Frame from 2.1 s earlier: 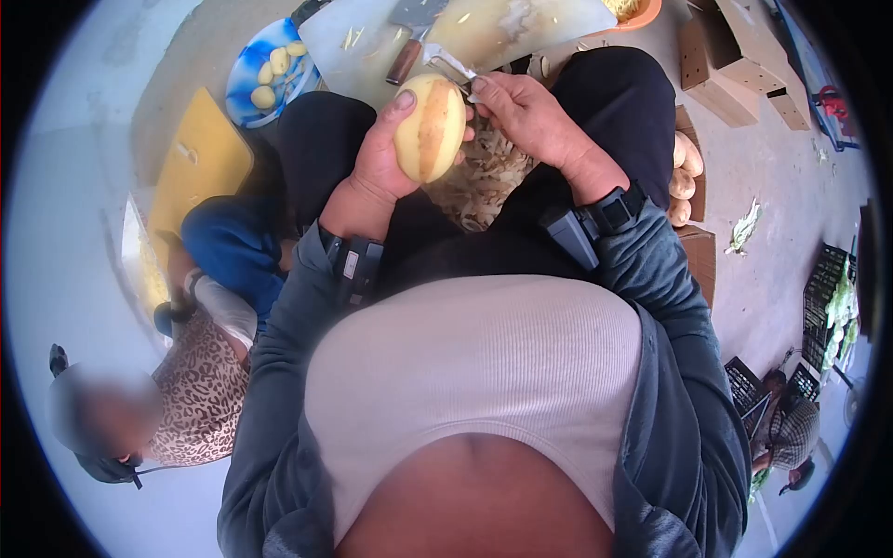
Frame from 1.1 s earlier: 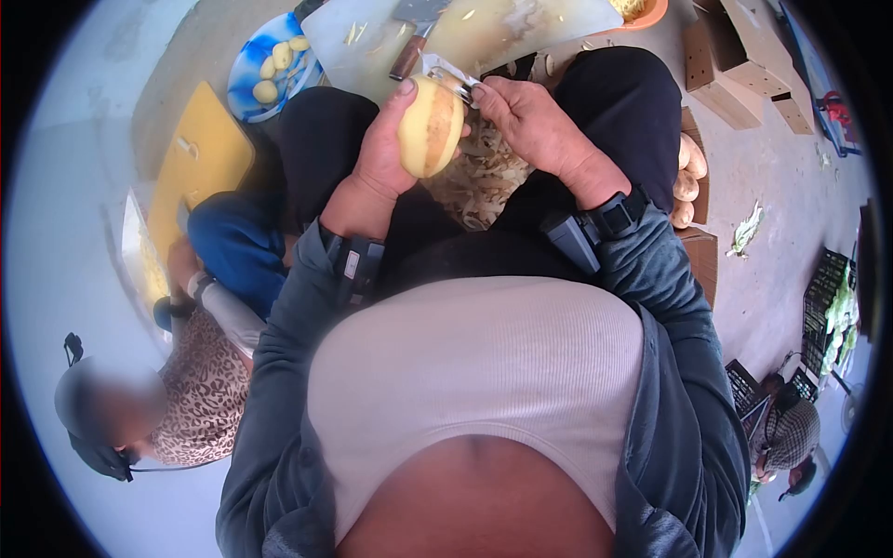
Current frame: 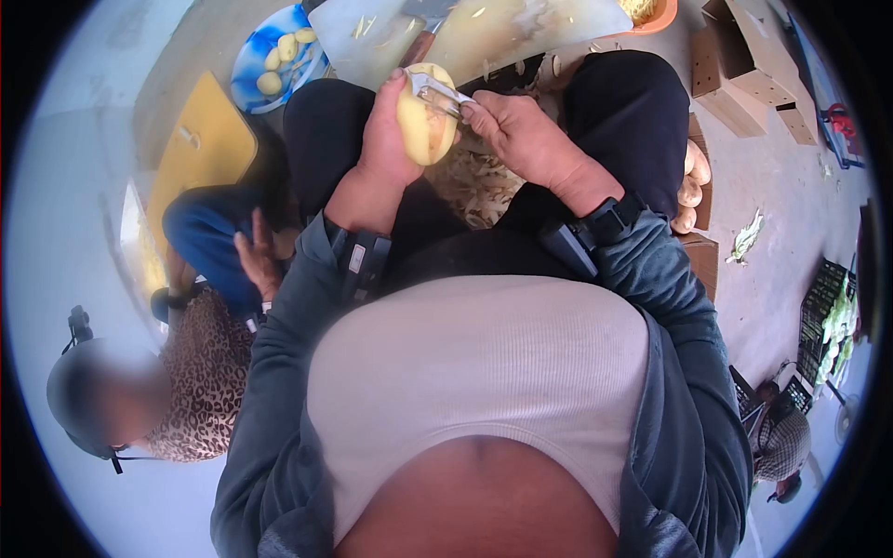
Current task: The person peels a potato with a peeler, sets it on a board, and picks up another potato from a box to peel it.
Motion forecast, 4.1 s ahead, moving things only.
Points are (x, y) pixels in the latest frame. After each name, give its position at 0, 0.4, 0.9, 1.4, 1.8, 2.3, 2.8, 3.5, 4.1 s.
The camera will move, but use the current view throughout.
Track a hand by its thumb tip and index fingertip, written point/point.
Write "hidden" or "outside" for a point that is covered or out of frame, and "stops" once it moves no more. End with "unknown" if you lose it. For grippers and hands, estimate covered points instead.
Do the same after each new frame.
metal vegetable peeler: (444, 93) (426, 131) (473, 60) (479, 53) (472, 55) (464, 66) (449, 82) (453, 81) (452, 89)
left hand: (395, 72)/(437, 75) (385, 72)/(430, 73) (399, 71)/(450, 75) (390, 72)/(440, 73) (394, 72)/(443, 73) (403, 72)/(447, 76) (400, 75)/(446, 81) (406, 82)/(449, 90) (406, 84)/(448, 95)
right hand: (466, 109)/(474, 122) (450, 139)/(459, 140) (486, 80)/(490, 86) (504, 83)/(507, 71) (490, 86)/(493, 81) (481, 87)/(489, 87) (472, 101)/(487, 110) (472, 101)/(486, 109) (470, 112)/(486, 121)

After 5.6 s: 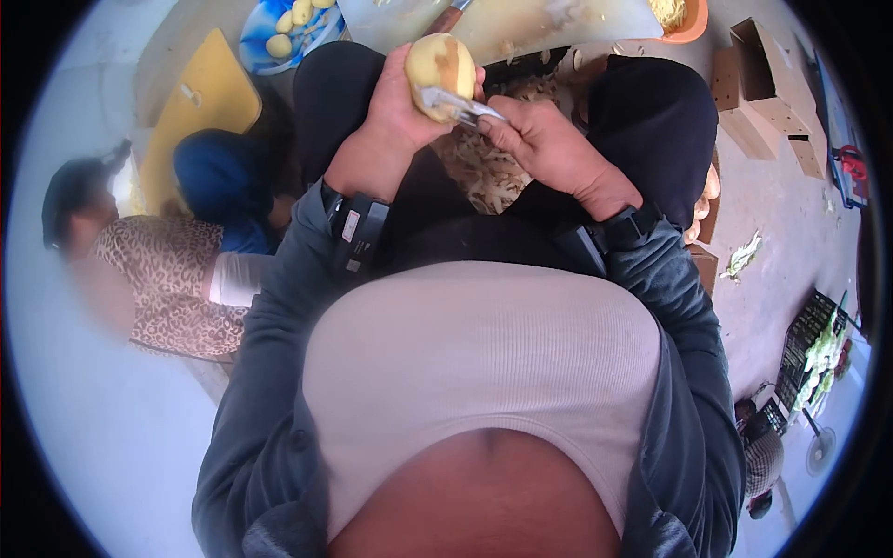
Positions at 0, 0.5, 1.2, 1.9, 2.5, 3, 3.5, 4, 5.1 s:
mostly peeled yellow potato: (441, 75) (433, 68) (431, 61) (420, 65) (434, 77) (428, 73) (430, 76) (422, 67) (424, 72)
metal vegetable peeler: (459, 106) (518, 33) (478, 70) (468, 69) (445, 117) (466, 78) (442, 116) (456, 111) (605, 45)
left hand: (412, 44)/(464, 48) (391, 35)/(442, 33) (390, 32)/(436, 25) (375, 35)/(433, 30) (402, 48)/(442, 57) (393, 44)/(435, 47) (397, 49)/(438, 57) (389, 48)/(432, 48) (408, 40)/(422, 43)
right hand: (483, 125)/(485, 125) (526, 65)/(520, 88) (477, 114)/(479, 106) (489, 102)/(492, 96) (479, 132)/(481, 115) (482, 111)/(481, 98) (474, 132)/(477, 115) (478, 136)/(479, 128) (611, 74)/(583, 59)

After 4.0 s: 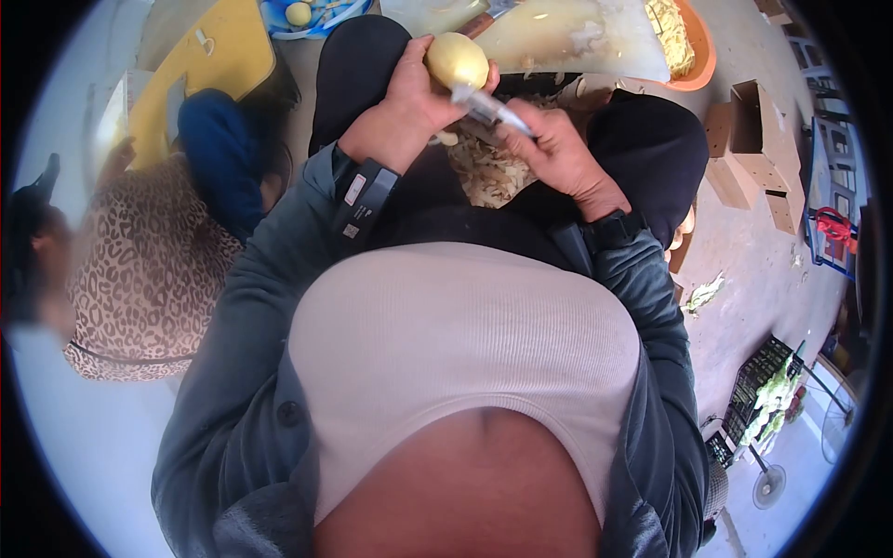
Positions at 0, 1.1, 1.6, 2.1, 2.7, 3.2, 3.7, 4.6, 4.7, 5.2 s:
mostly peeled yellow potato: (456, 61) (459, 66) (424, 13) (423, 16) (408, 13) stops
metal vegetable peeler: (487, 107) (634, 81) (697, 255) (691, 210) (661, 183) (745, 209) (572, 48) (547, 73) (535, 75) (502, 95)
large brown-skinned potato: hidden (674, 198) (674, 198) (674, 198) (690, 208) (723, 193) (525, 60) (497, 105) (487, 108) (467, 116)
left hand: (432, 36)/(469, 47) (454, 32)/(463, 39) (425, 15)/outside outside/(402, 1) (400, 8)/(385, 14) outside (516, 37)/(553, 36) (484, 57)/(520, 83) (475, 60)/(510, 84) (460, 71)/(494, 91)
right hand: (503, 134)/(503, 127) (633, 105)/(613, 88) (688, 254)/(686, 247) (680, 224)/(689, 216) (660, 211)/(673, 193) (723, 199)/(713, 200) (537, 79)/(539, 70) (561, 102)/(560, 103) (548, 103)/(551, 108) (517, 125)/(526, 130)

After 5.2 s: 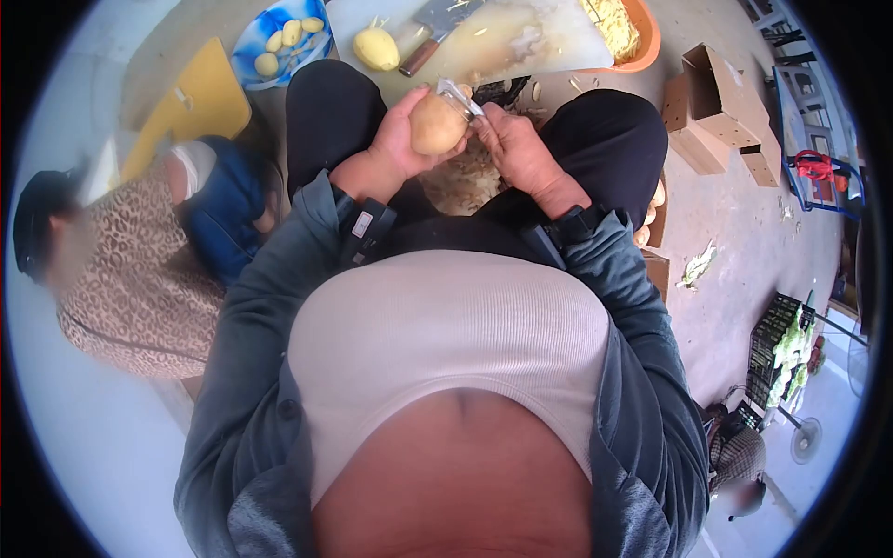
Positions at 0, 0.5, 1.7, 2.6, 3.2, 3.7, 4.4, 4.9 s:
metal vegetable peeler: (463, 99) (437, 113) (476, 73) (431, 131) (480, 76) (444, 130) (491, 89) (487, 79)
large brown-skinned potato: (438, 123) (426, 115) (438, 102) (424, 94) (443, 107) (431, 95) (446, 108) (440, 98)
left hand: (426, 86)/(458, 99) (406, 85)/(432, 91) (421, 66)/(452, 82) (403, 68)/(435, 75) (430, 71)/(458, 85) (416, 63)/(447, 76) (430, 72)/(460, 87) (423, 66)/(453, 75)
right hand: (479, 121)/(488, 125) (452, 139)/(464, 139) (488, 97)/(493, 98) (453, 144)/(457, 140) (492, 96)/(494, 102) (467, 143)/(470, 144) (494, 105)/(504, 102) (490, 106)/(500, 105)

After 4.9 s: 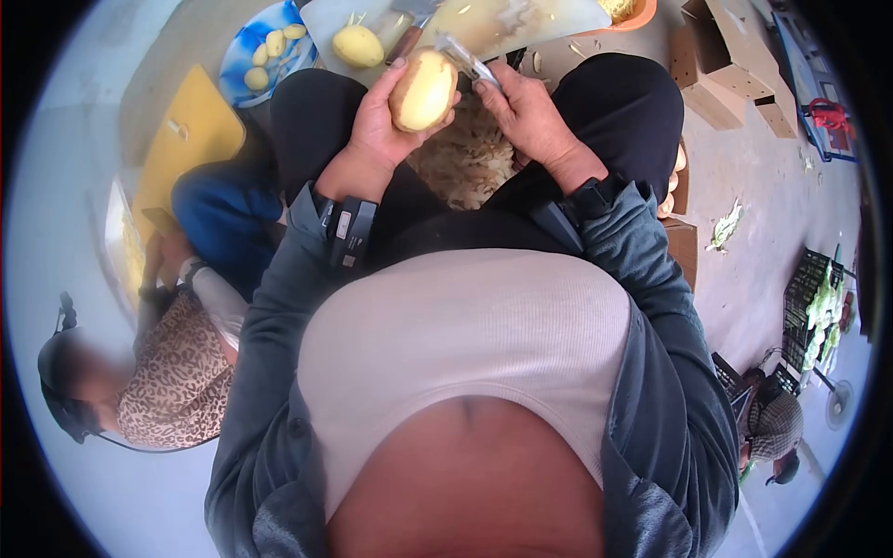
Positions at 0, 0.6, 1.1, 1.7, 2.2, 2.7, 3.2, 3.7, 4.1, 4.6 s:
metal vegetable peeler: (470, 61) (478, 52) (452, 72) (480, 50) (466, 67) (473, 68) (472, 52) (468, 61) (467, 60) (458, 68)
large brown-skinned potato: (424, 91) (419, 90) (427, 95) (420, 88) (427, 99) (416, 78) (439, 95) (438, 102) stops
left hand: (398, 60)/(434, 63) (394, 60)/(434, 59) (404, 62)/(443, 67) (390, 58)/(438, 58) (404, 64)/(439, 67) (380, 60)/(415, 53) (416, 61)/(450, 63) (416, 68)/(449, 73) stops

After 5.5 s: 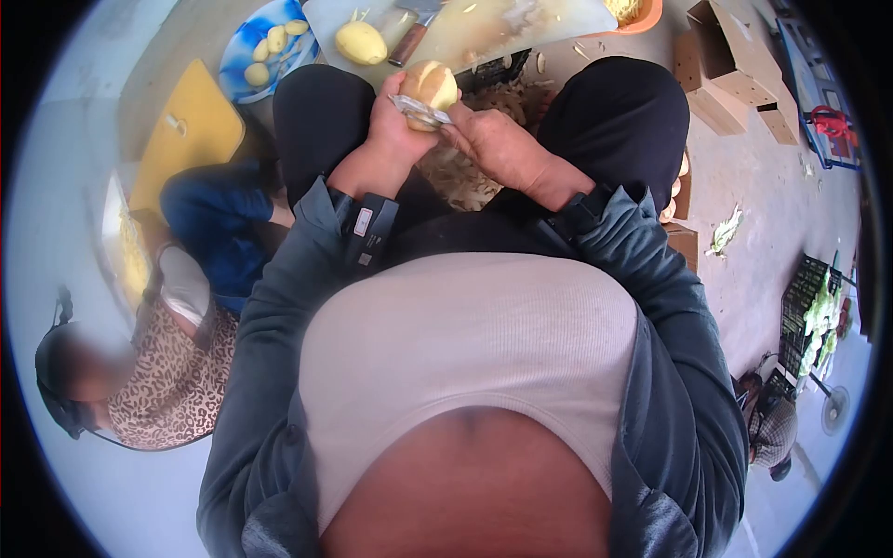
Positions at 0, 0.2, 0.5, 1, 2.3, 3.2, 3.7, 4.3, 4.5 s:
metal vegetable peeler: (424, 112) (427, 124) (481, 66) (494, 45) (492, 41) (469, 62) (480, 50) (426, 100) (477, 46)
left hand: (405, 74)/(440, 72) (393, 72)/(432, 65) (398, 57)/(425, 50) (403, 51)/(443, 48) (402, 54)/(440, 53) (412, 56)/(451, 64) (410, 56)/(450, 63) (406, 53)/(444, 57) (408, 53)/(444, 58)
right hand: (448, 131)/(455, 123) (449, 138)/(456, 133) (471, 98)/(475, 86) (493, 77)/(505, 74) (486, 77)/(488, 78) (481, 86)/(488, 92) (488, 74)/(495, 83) (450, 118)/(453, 114) (483, 74)/(487, 83)

